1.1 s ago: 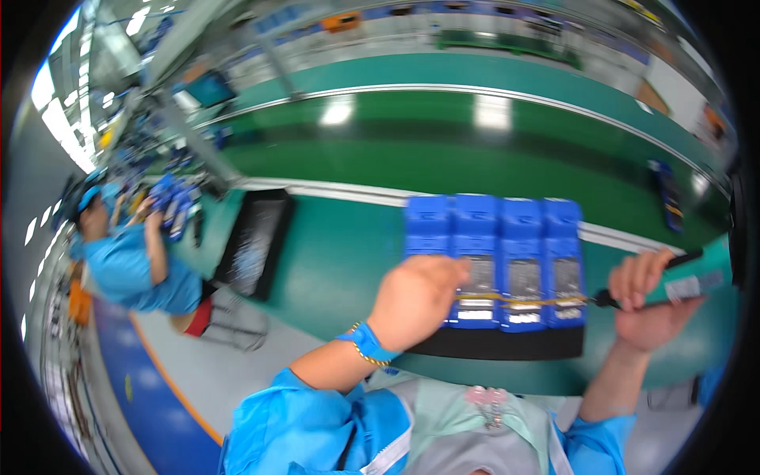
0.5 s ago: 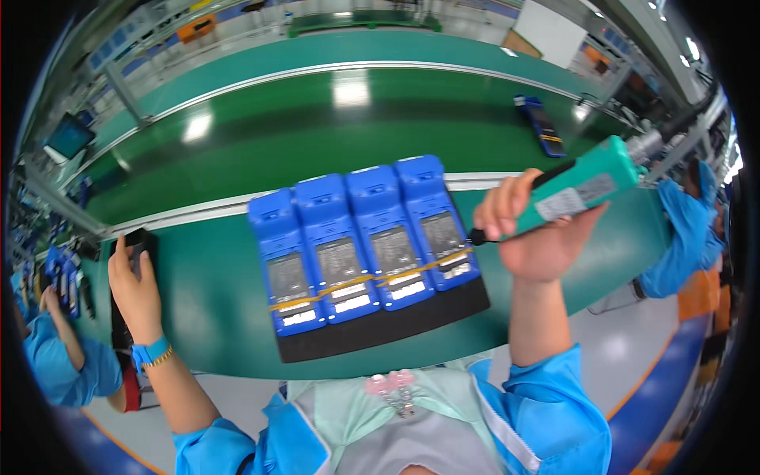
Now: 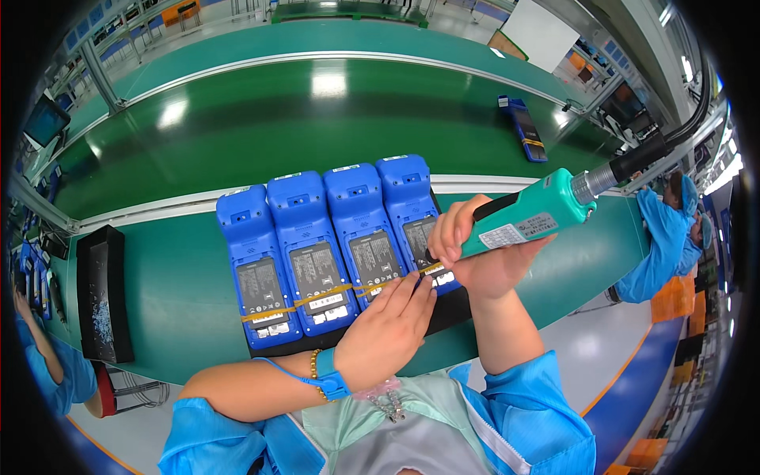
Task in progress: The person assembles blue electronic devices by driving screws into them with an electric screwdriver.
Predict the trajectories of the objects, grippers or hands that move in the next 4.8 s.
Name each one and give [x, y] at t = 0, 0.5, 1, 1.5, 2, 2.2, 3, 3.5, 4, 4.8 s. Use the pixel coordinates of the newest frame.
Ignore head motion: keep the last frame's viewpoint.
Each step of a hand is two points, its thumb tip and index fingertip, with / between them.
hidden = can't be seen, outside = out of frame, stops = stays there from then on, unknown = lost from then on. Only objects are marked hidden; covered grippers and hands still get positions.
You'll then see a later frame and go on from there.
teal electric screwdriver: [522, 217] [516, 219] [512, 220] [501, 230] [540, 223] [553, 247] [566, 252] [569, 256] [556, 247] [564, 265]
right hand: [571, 234]/[468, 241] [564, 237]/[463, 240] [566, 240]/[458, 240] [544, 245]/[443, 254] [592, 247]/[478, 244] [600, 265]/[496, 263] [601, 270]/[519, 266] [606, 267]/[521, 270] [589, 259]/[506, 270] [593, 272]/[513, 277]

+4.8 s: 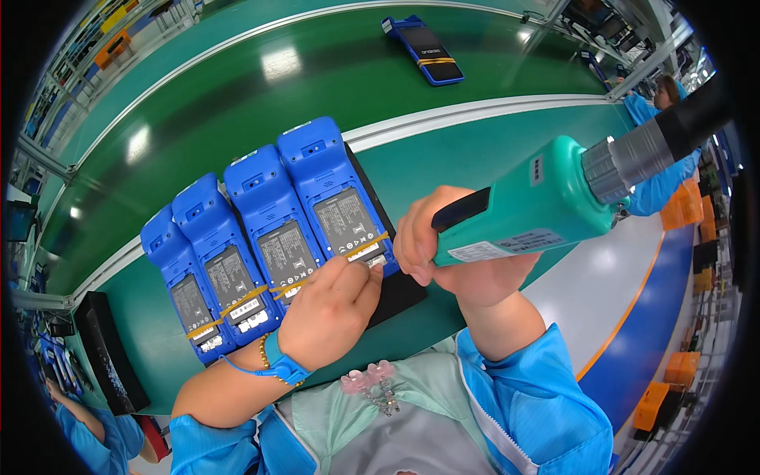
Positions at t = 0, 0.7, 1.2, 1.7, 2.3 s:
teal electric screwdriver: [517, 213] [496, 223] [481, 199] [547, 206] [533, 233]
left hand: [367, 297]/[376, 269] [368, 299]/[377, 271] [370, 302]/[376, 278] [379, 286]/[375, 272] [109, 370]/[104, 366]
right hand: [571, 215]/[436, 245] [539, 225]/[412, 257] [567, 241]/[403, 242] [624, 225]/[447, 264] [620, 235]/[487, 249]

